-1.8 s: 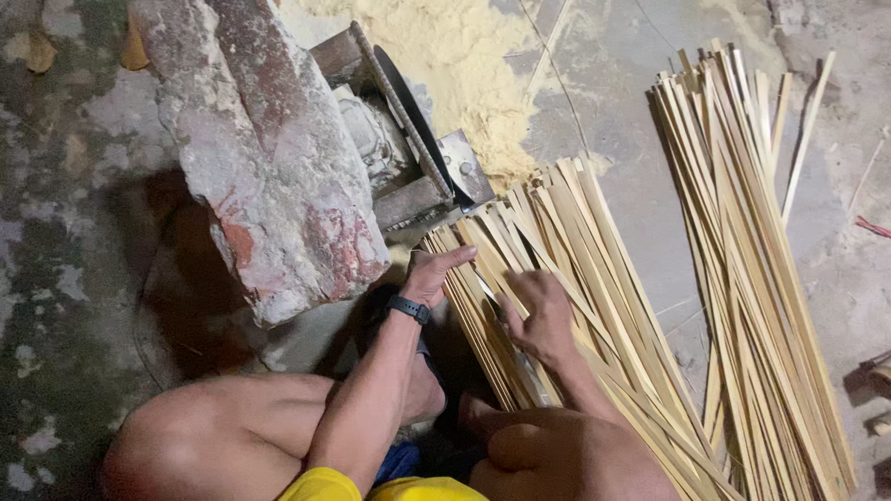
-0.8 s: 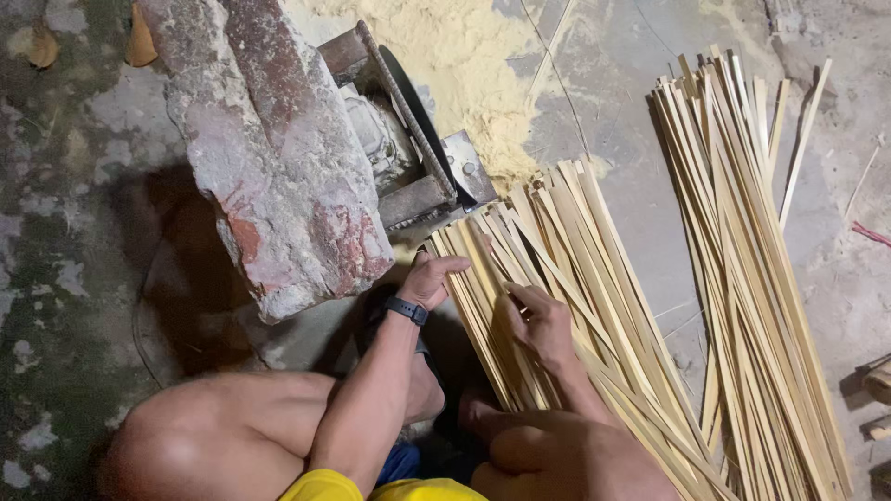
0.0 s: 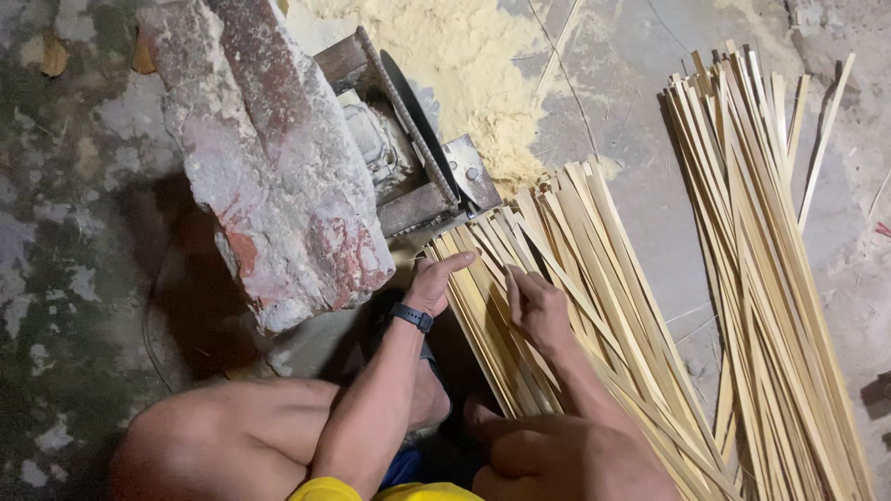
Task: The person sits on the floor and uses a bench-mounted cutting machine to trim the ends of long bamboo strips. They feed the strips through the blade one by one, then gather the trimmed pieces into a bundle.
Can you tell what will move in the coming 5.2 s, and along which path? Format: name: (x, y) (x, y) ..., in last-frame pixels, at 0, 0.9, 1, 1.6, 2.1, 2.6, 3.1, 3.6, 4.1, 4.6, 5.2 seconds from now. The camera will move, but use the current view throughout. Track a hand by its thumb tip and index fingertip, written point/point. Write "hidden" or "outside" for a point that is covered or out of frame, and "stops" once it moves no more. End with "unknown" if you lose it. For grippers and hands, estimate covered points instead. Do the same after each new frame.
right hand: (513, 279)/(507, 266) (512, 273)/(502, 256) (499, 256)/(492, 237) (505, 295)/(503, 285) (487, 237)/(481, 240) (501, 302)/(499, 293) (492, 246)/(483, 225) (512, 274)/(501, 261) (516, 269)/(513, 254) (506, 259)/(499, 242) (504, 301)/(497, 295)

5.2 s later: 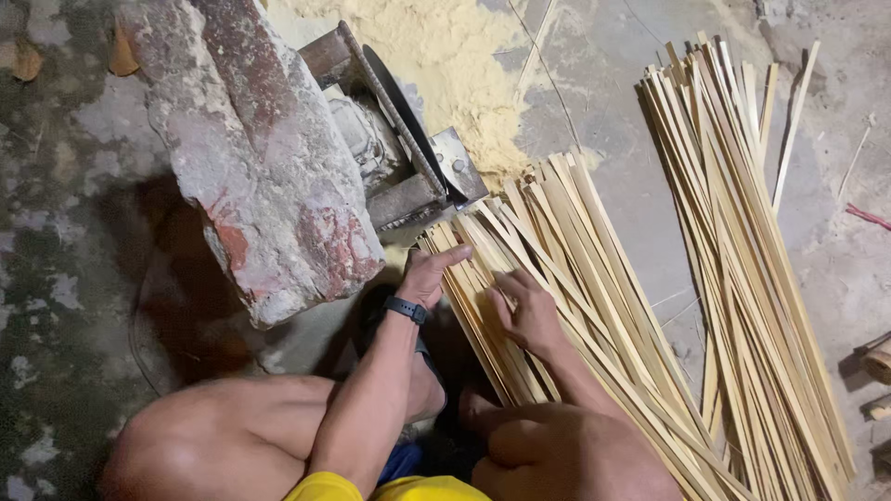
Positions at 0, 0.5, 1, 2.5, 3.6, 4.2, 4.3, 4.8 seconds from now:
right hand: (494, 290)/(487, 284) (475, 236)/(466, 214) (506, 260)/(494, 272) (496, 282)/(490, 276) (480, 237)/(474, 236) (500, 269)/(489, 264) (501, 259)/(485, 254) (506, 277)/(511, 256)

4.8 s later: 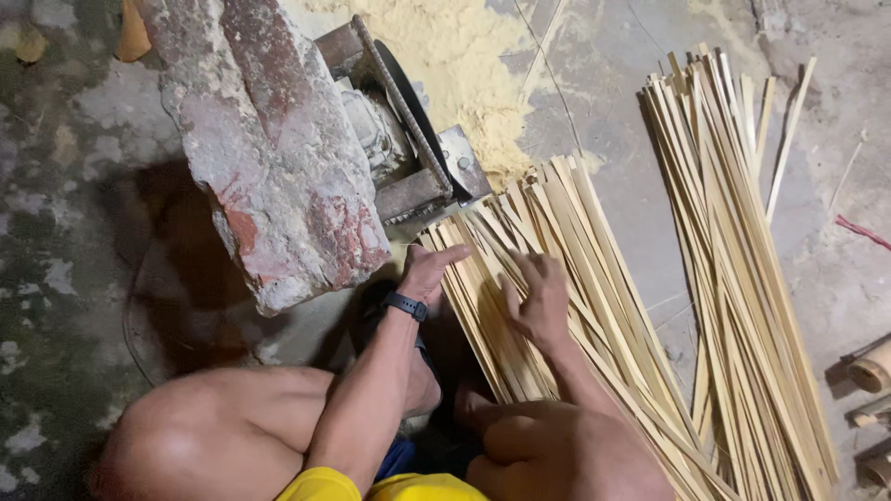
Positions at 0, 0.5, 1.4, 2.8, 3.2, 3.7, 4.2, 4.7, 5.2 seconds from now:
left hand: (467, 246)/(455, 247) (462, 243)/(431, 242) (458, 245)/(454, 246) (467, 241)/(469, 238) (459, 243)/(457, 248) (468, 247)/(468, 231) (472, 244)/(459, 246) (458, 252)/(452, 239) (473, 243)/(458, 256)
right hand: (509, 275)/(515, 255) (477, 233)/(474, 225) (482, 230)/(473, 220) (494, 281)/(490, 263) (477, 236)/(472, 212) (502, 261)/(492, 252) (504, 253)/(503, 238) (501, 254)/(497, 237) (504, 269)/(506, 249)

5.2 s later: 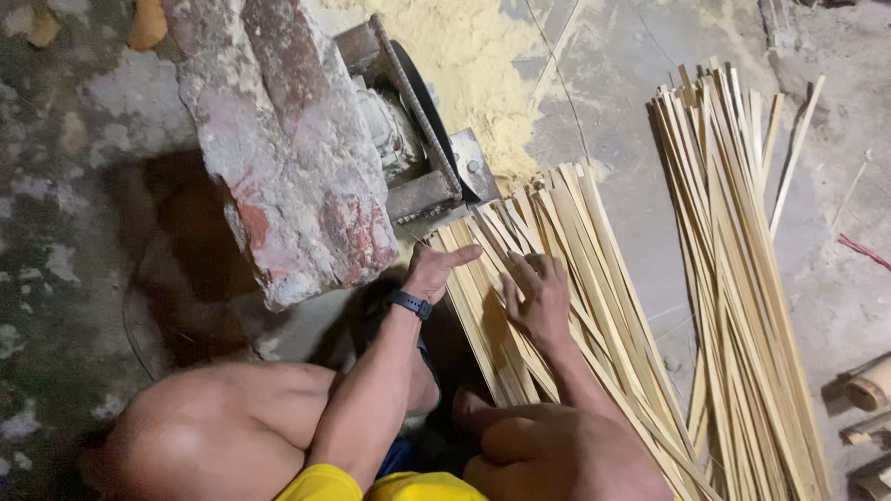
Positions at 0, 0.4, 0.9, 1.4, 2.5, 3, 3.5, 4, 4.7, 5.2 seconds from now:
left hand: (479, 248)/(463, 260) (469, 244)/(473, 244) (469, 245)/(454, 244) (470, 250)/(465, 238) (475, 250)/(451, 247) (464, 266)/(471, 235) (468, 252)/(456, 234) (464, 243)/(461, 236) (477, 246)/(456, 253) (473, 251)/(465, 244)
right hand: (509, 275)/(513, 255) (503, 258)/(499, 244) (510, 260)/(503, 245) (494, 237)/(483, 233) (518, 279)/(523, 257) (509, 273)/(505, 256) (509, 262)/(499, 240) (503, 259)/(498, 242) (506, 285)/(498, 266) (496, 250)/(489, 231)

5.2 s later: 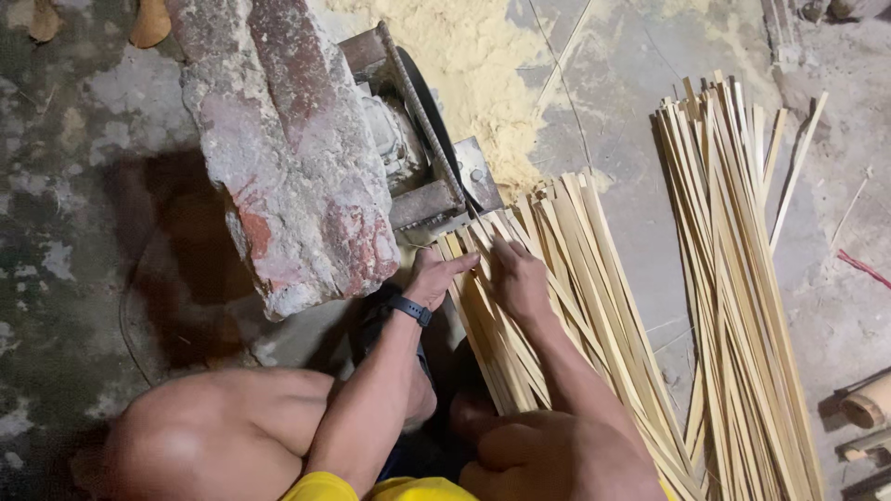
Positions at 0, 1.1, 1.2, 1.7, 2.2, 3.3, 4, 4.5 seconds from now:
left hand: (474, 260)/(466, 253) (480, 269)/(485, 240) (478, 277)/(487, 239) (475, 258)/(480, 243) (471, 251)/(474, 239) (476, 261)/(466, 241) (478, 250)/(470, 262) (473, 244)/(474, 236)
right hand: (498, 261)/(492, 241) (500, 308)/(500, 296) (505, 302)/(502, 290) (502, 301)/(502, 292) (505, 258)/(502, 250) (496, 254)/(491, 234) (499, 283)/(496, 276) (486, 249)/(483, 226)

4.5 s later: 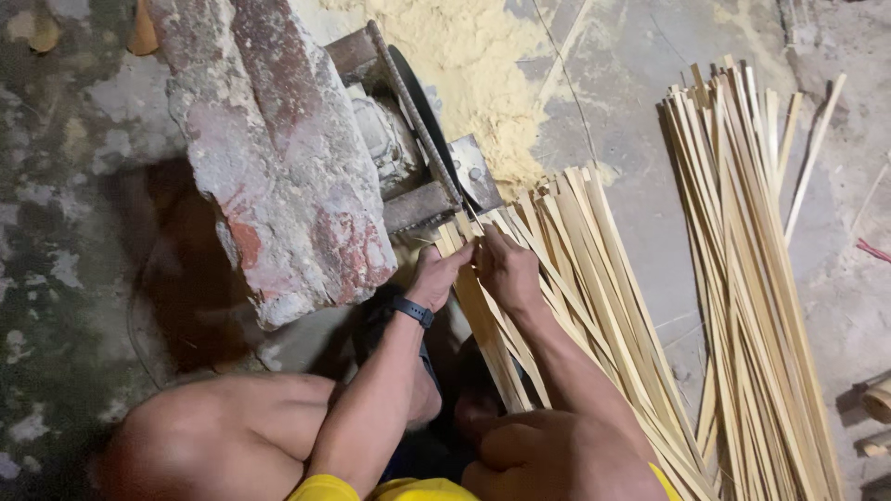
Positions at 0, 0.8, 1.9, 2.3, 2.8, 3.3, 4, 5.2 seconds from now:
bundle of thin bamboo strips: (493, 330) (493, 329) (491, 340) (498, 329) (509, 338) hidden hidden hidden
left hand: (472, 246)/(474, 237) (476, 255)/(479, 243) (478, 257)/(473, 253) (471, 280)/(481, 265) (484, 270)/(486, 261) (472, 264)/(479, 255) (470, 254)/(475, 244) (599, 367)/(597, 355)
right hand: (486, 251)/(481, 228) (490, 251)/(486, 252) (510, 299)/(514, 274) (494, 248)/(485, 247) (508, 309)/(503, 302) (482, 253)/(482, 246) (491, 262)/(491, 249) (645, 411)/(709, 380)

